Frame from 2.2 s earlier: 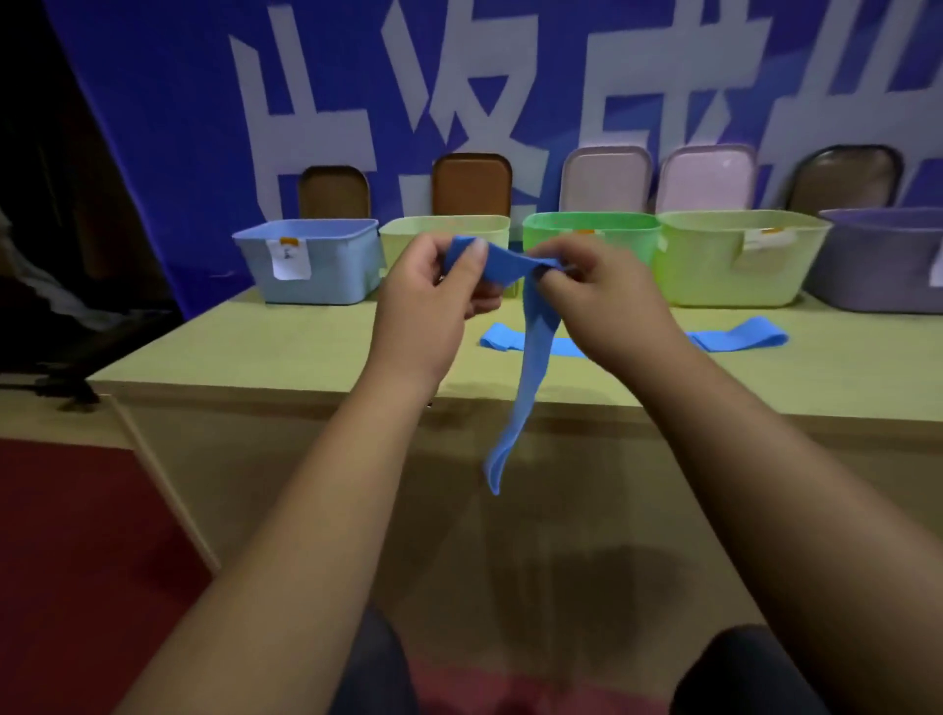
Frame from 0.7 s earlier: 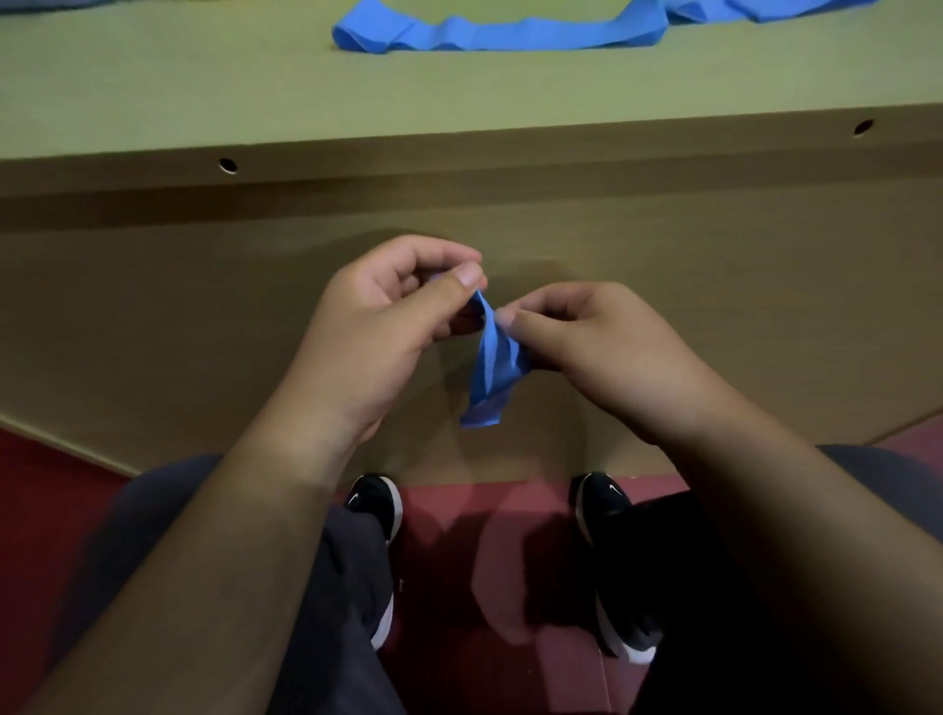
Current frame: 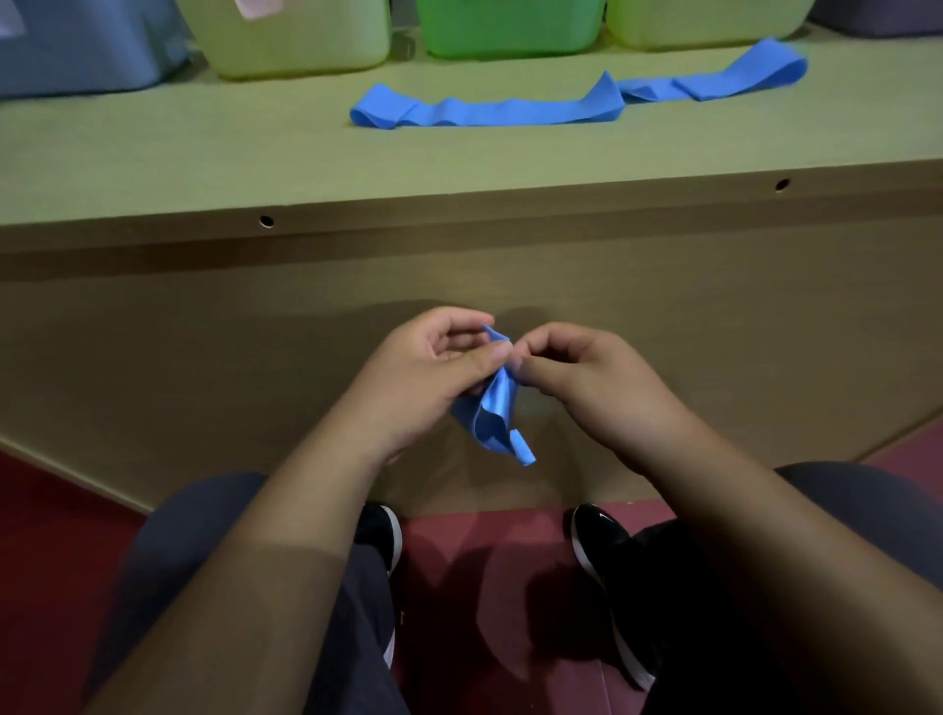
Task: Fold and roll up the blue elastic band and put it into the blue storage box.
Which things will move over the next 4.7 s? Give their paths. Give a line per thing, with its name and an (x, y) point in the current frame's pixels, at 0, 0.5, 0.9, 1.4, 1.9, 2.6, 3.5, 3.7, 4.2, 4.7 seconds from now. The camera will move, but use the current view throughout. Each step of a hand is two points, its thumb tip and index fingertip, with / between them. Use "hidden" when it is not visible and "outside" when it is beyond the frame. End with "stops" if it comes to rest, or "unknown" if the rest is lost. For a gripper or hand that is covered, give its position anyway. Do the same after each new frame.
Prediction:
blue elastic band: (497, 401) (499, 399) (515, 381) (494, 448) (456, 455) (507, 433) (529, 298) (523, 249) (566, 225) (570, 228)
left hand: (499, 353)/(492, 328) (497, 365)/(489, 365) (487, 375)/(483, 342) (473, 449)/(435, 438) (477, 425)/(480, 423) (481, 385)/(495, 382) (505, 126)/(532, 114) (529, 87)/(554, 74) (426, 112)/(431, 98) (373, 104)/(387, 90)
right hand: (510, 358)/(513, 370) (521, 360)/(521, 369) (568, 350)/(570, 360) (532, 419)/(522, 406) (503, 449)/(498, 448) (503, 398)/(508, 405) (540, 168)/(543, 180) (557, 124)/(565, 136) (572, 122)/(605, 166) (567, 118)/(609, 161)

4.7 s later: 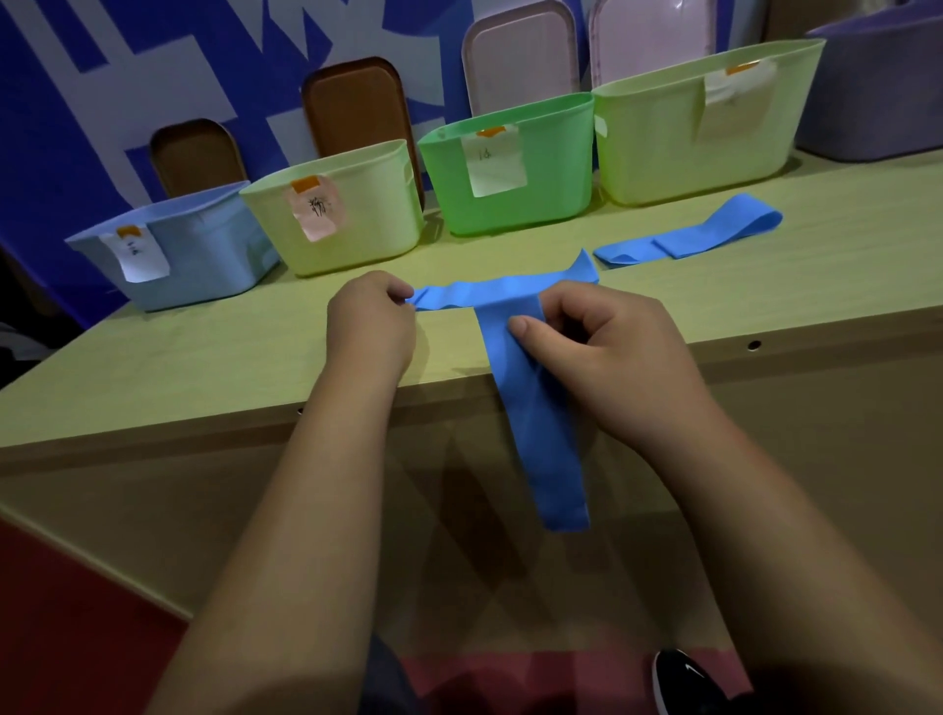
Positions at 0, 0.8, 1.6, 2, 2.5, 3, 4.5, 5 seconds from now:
blue elastic band: (536, 413) (473, 512) (460, 640) (449, 579) (495, 572) (498, 566) (512, 560) (555, 667)
blue elastic band: (494, 290) (419, 438) outside (434, 630) (461, 514) (474, 560) (455, 555) (461, 670)
left hand: (392, 301)/(404, 287) (376, 457)/(388, 418) (378, 569)/(398, 545) (411, 562)/(415, 558) (455, 534)/(455, 527) (447, 522)/(449, 527) (458, 523)/(448, 523) (472, 631)/(400, 636)
right hand: (522, 326)/(564, 353) (471, 430)/(470, 441) (440, 549)/(455, 554) (458, 554)/(467, 565) (488, 536)/(493, 549) (507, 534)/(512, 547) (509, 533)/(523, 551) (526, 642)/(535, 658)

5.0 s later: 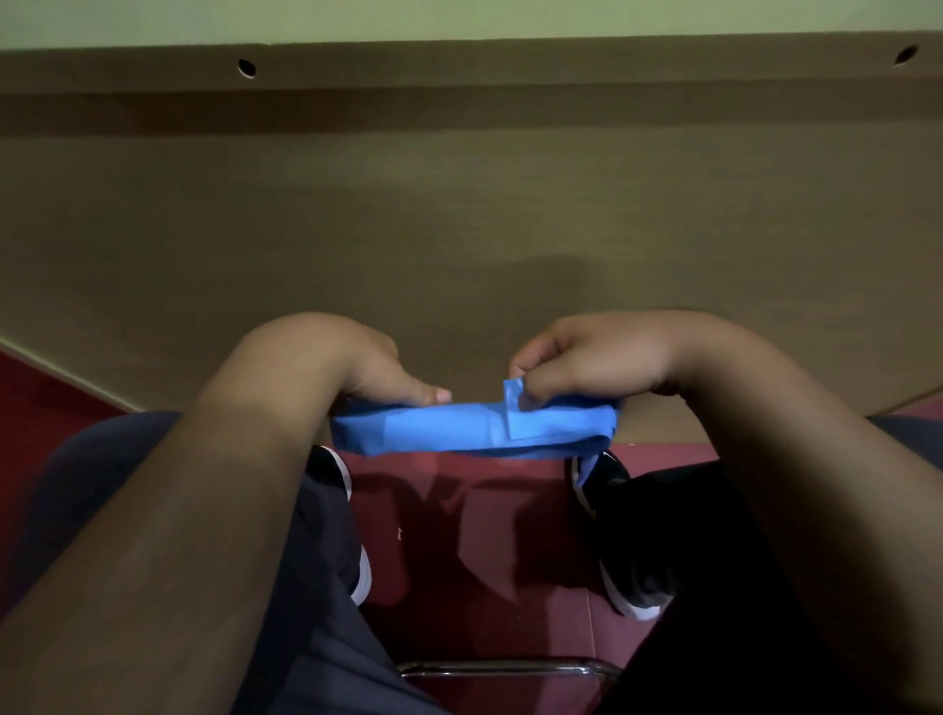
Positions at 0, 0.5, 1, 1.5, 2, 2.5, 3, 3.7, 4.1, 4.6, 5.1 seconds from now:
blue elastic band: (553, 420) (513, 349) (510, 355) (481, 333) (493, 369) (481, 358) (489, 362) (506, 330) (523, 319) (691, 208) (836, 154)
blue elastic band: (442, 429) (478, 364) (470, 374) (455, 336) (478, 298) (474, 355) hidden hidden hidden hidden hidden
left hand: (456, 395)/(373, 400) (459, 284)/(463, 304) (459, 300)/(463, 300) (460, 291)/(464, 293) (467, 297)/(472, 296) (475, 304)/(482, 301) (463, 321)/(480, 300) (478, 251)/(488, 233) (533, 195)/(551, 174) outside outside
right hand: (524, 399)/(532, 413) (505, 313)/(517, 325) (493, 313)/(490, 324) (495, 325)/(498, 330) (486, 326)/(488, 334) (483, 322)/(492, 337) (480, 311)/(504, 333) (488, 295)/(477, 283) (535, 269)/(510, 267) outside/(705, 38) outside/(895, 20)

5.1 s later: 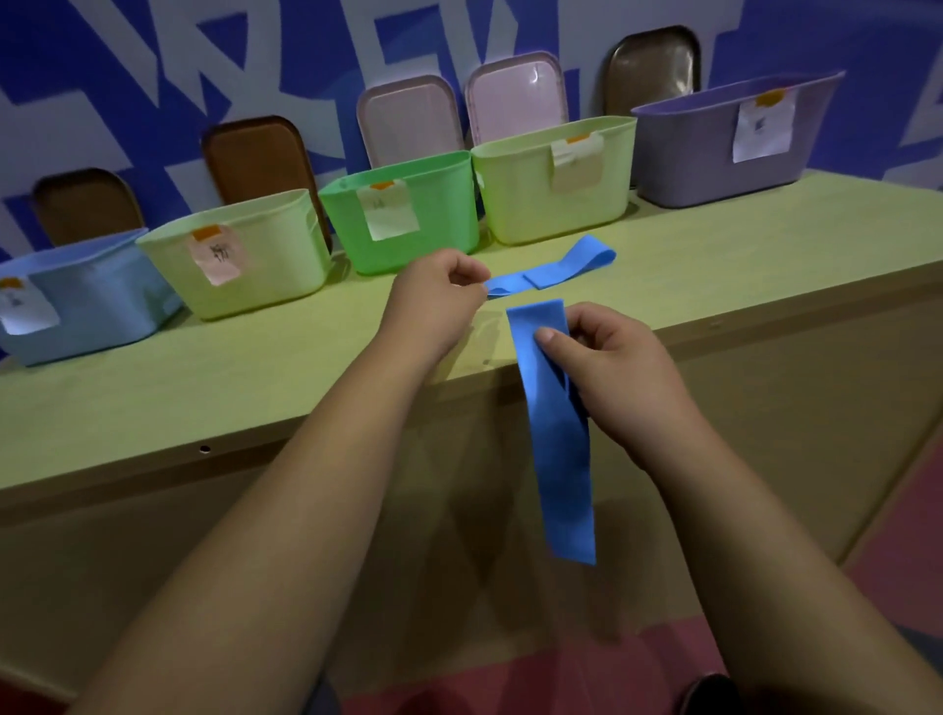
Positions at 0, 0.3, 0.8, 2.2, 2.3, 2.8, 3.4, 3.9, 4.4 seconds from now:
blue elastic band: (557, 427) (566, 408) (561, 419) (386, 566) (399, 571) (410, 572) (446, 561) (471, 615) (474, 586)
blue elastic band: (551, 271) (557, 269) (529, 268) (350, 636) (378, 635) (377, 573) (375, 559) (404, 647) (406, 619)
left hand: (480, 288)/(486, 279) (502, 290)/(501, 277) (477, 251)/(483, 255) (340, 530)/(351, 526) (347, 524)/(358, 513) (366, 523)/(369, 496) (363, 525)/(373, 522) (415, 613)/(350, 655) (398, 590)/(392, 610)
right hand: (546, 330)/(556, 355) (555, 322)/(560, 347) (547, 325)/(553, 349) (381, 537)/(379, 550) (386, 532)/(381, 542) (402, 524)/(406, 535) (432, 503)/(425, 502) (456, 596)/(469, 601) (452, 572)/(460, 579)

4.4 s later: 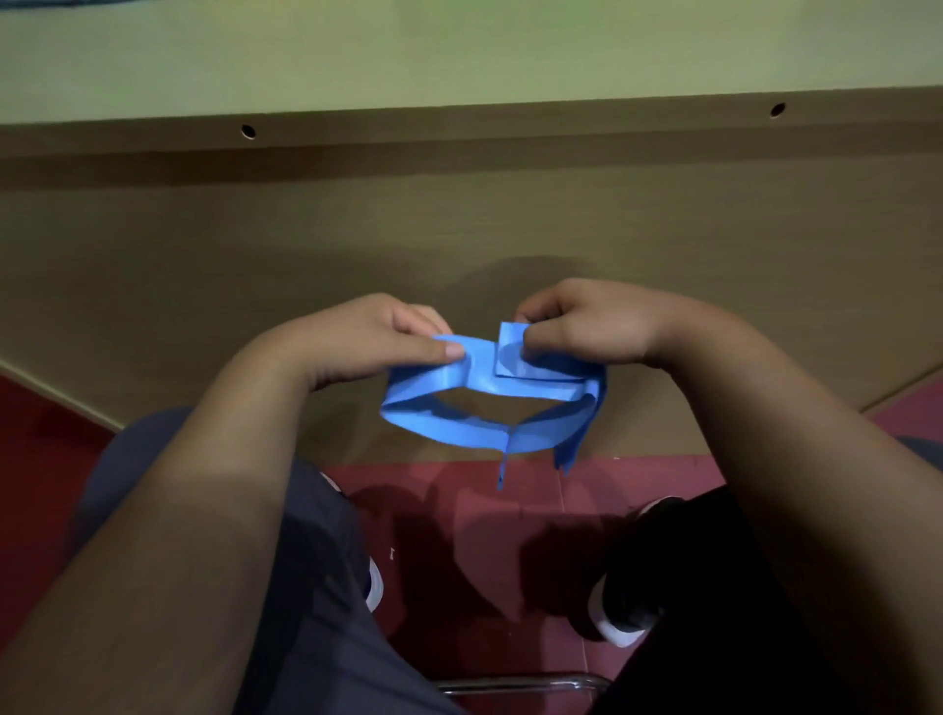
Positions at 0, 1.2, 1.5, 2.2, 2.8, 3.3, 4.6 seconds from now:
blue elastic band: (545, 364) (534, 349) (529, 344) (486, 350) (486, 388) (471, 376) (449, 355)
blue elastic band: (464, 383) (470, 389) (481, 382) (448, 364) (459, 397) (450, 399) hidden
left hand: (465, 352)/(451, 373) (454, 337)/(441, 358) (454, 317)/(456, 334) (434, 320)/(437, 312) (447, 320)/(455, 313) (447, 318)/(457, 311) (433, 289)/(446, 258)
right hand: (525, 346)/(528, 356) (515, 337)/(520, 347) (503, 316)/(493, 319) (493, 335)/(487, 342) (466, 344)/(471, 359) (461, 344)/(465, 359) (461, 320)/(463, 324)

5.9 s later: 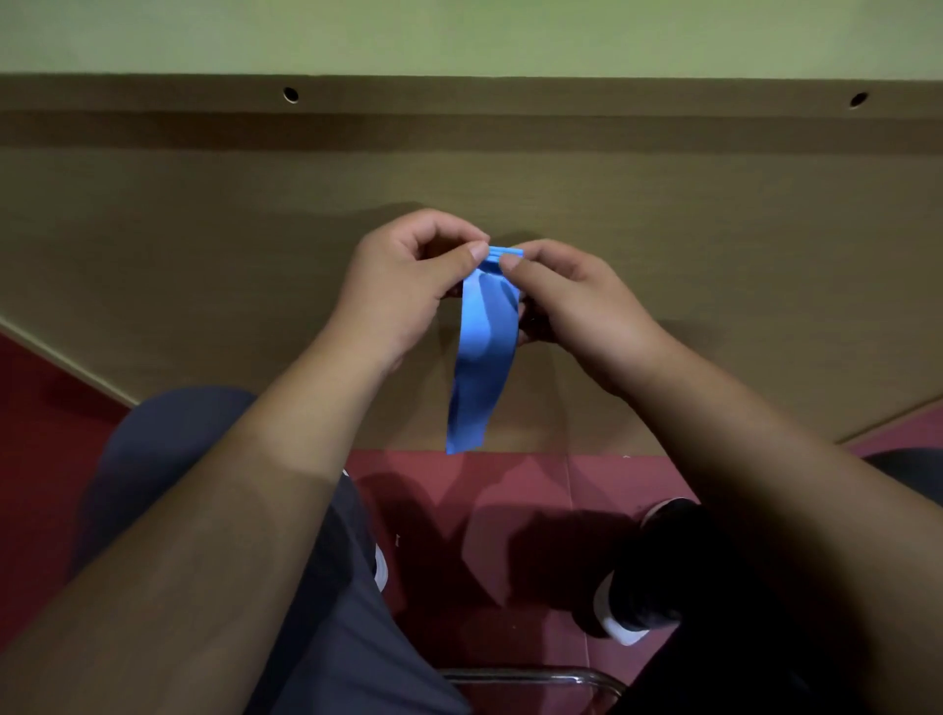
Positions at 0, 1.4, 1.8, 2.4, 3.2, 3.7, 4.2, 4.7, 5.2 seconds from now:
blue elastic band: (485, 342) (478, 335) (508, 336) (491, 344) (501, 329) (499, 292) (510, 313) (493, 307) (500, 288)
left hand: (480, 255)/(482, 249) (481, 280)/(478, 246) (484, 292)/(482, 270) (489, 283)/(490, 273) (481, 281)/(483, 260) (488, 276)/(480, 252) (487, 286)/(486, 260) (488, 287)/(485, 240) (485, 267)/(486, 249)
right hand: (507, 265)/(495, 280) (508, 263)/(501, 265) (510, 278)/(509, 263) (511, 295)/(515, 274) (512, 285)/(505, 262) (518, 259)/(513, 237) (512, 278)/(509, 248) (509, 261)/(502, 246) (514, 282)/(509, 234)

